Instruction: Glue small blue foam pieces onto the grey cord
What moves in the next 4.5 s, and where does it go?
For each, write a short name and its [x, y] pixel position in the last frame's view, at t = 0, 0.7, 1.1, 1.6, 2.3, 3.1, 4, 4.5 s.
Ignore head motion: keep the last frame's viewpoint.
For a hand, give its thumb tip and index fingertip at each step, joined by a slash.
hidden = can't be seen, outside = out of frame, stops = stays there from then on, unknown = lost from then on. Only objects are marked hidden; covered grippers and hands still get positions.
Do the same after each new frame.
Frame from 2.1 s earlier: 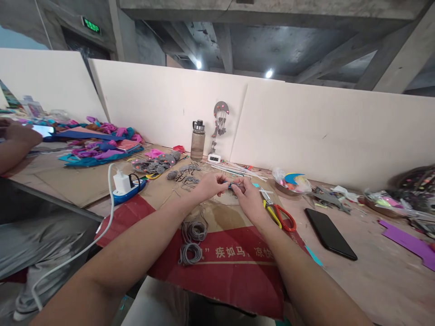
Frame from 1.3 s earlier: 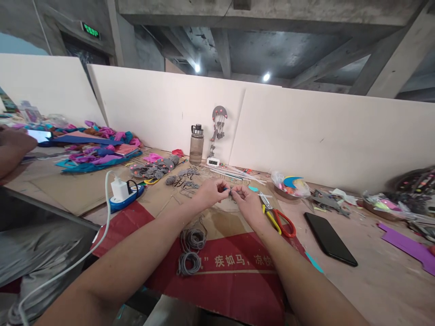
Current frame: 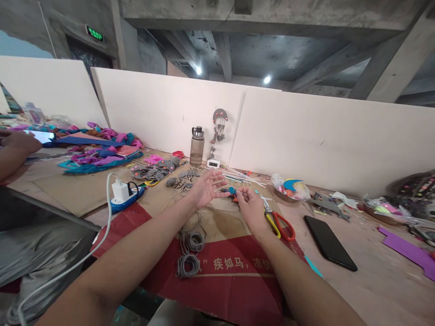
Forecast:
left hand: [213, 168]/[221, 173] [213, 169]/[222, 174] [213, 169]/[222, 174] [212, 169]/[222, 174] [213, 169]/[222, 173] [214, 169]/[223, 174] [218, 171]/[230, 178] [218, 170]/[232, 174]

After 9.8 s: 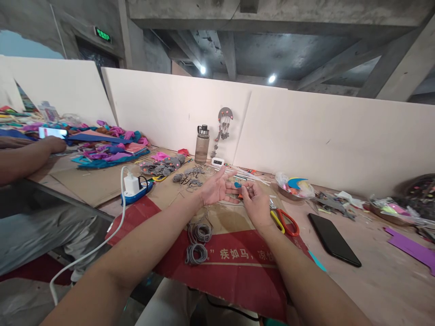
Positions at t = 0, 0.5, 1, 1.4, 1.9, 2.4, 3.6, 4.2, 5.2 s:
small blue foam piece: [238, 186] [238, 185] [239, 183] [238, 183] [235, 185] [235, 187] [196, 158] [191, 150] [214, 159]
grey cord: [207, 212] [207, 212] [207, 212] [207, 212] [207, 213] [206, 215] [198, 195] [197, 195] [206, 197]
left hand: [224, 166]/[240, 173] [223, 166]/[241, 175] [229, 169]/[242, 190] [240, 185]/[239, 188] [237, 187]/[237, 187] [237, 190]/[240, 189] [196, 155]/[193, 156] [191, 146]/[190, 151] [213, 157]/[212, 159]
right hand: [243, 188]/[242, 187] [243, 187]/[243, 187] [246, 185]/[245, 185] [242, 186]/[242, 187] [241, 189]/[240, 189] [241, 189]/[240, 189] [227, 207]/[227, 217] [241, 195]/[241, 200] [221, 206]/[217, 203]

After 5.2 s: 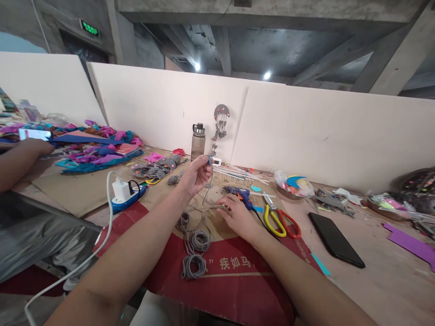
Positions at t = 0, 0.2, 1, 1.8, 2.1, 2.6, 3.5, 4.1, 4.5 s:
small blue foam piece: [210, 160] [213, 162] [221, 189] [221, 182] [224, 181] [237, 188] [238, 190] [200, 157] [210, 161]
grey cord: [203, 201] [203, 202] [205, 218] [207, 207] [211, 205] [221, 206] [224, 206] [208, 195] [215, 197]
left hand: [209, 158]/[208, 159] [213, 160]/[211, 162] [223, 186]/[219, 188] [224, 181]/[220, 182] [226, 179]/[224, 179] [235, 190]/[236, 187] [237, 190]/[235, 192] [201, 156]/[198, 157] [210, 160]/[206, 160]
right hand: [219, 209]/[215, 206] [215, 211]/[212, 212] [219, 207]/[219, 212] outside [237, 191]/[237, 188] [238, 189]/[239, 193] [242, 190]/[235, 197] [217, 218]/[212, 225] [246, 190]/[241, 195]

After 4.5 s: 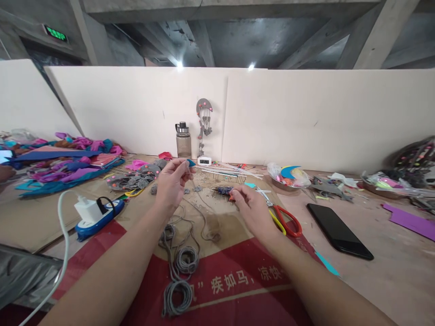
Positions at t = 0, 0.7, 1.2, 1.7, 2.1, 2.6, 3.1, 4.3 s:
small blue foam piece: [191, 163] [206, 172] [203, 175] [184, 162] [189, 163] [195, 167] [205, 173] [209, 176]
grey cord: [201, 205] [197, 209] [194, 209] [184, 207] [185, 207] [187, 210] stops
blue hot glue gun: [225, 192] [239, 176] [245, 174] [252, 173] [256, 172] [268, 166] [237, 182] [236, 183]
left hand: [190, 163]/[187, 162] [205, 170]/[204, 173] [205, 173]/[203, 176] [184, 162]/[182, 162] [191, 165]/[189, 164] [196, 167]/[194, 167] [205, 173]/[204, 173] [209, 175]/[208, 178]
right hand: [236, 191]/[231, 197] [242, 190]/[244, 184] [237, 187]/[238, 182] [243, 184]/[245, 184] [246, 183]/[247, 184] [257, 177]/[260, 176] [233, 195]/[232, 191] [231, 197]/[233, 185]

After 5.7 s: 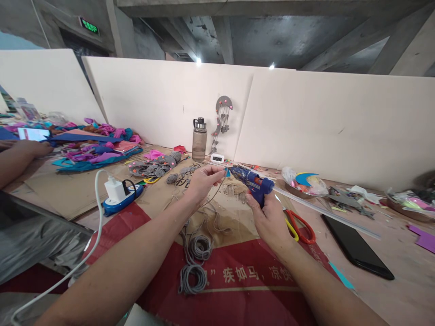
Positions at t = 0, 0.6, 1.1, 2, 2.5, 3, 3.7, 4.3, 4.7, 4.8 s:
small blue foam piece: [228, 173] [226, 171] [226, 171] [226, 171] [227, 173] [226, 172] [235, 182] [241, 186] stops
grey cord: [206, 203] [206, 203] [206, 203] [206, 202] [207, 204] [207, 204] [217, 212] [224, 215] stops
blue hot glue gun: [254, 182] [254, 182] [254, 182] [255, 182] [254, 183] [257, 180] [236, 190] hidden hidden hidden
left hand: [227, 171]/[225, 174] [226, 170]/[224, 173] [226, 170]/[223, 173] [225, 170]/[223, 174] [227, 171]/[224, 174] [227, 172]/[224, 174] [233, 183]/[235, 183] [242, 188]/[241, 187] stops
right hand: [248, 194]/[249, 183] [248, 194]/[249, 185] [249, 195]/[249, 185] [249, 194]/[249, 185] [247, 196]/[249, 184] [249, 189]/[251, 191] [250, 183]/[251, 187] [242, 191]/[243, 192] [246, 188]/[244, 193] [246, 188]/[243, 193]

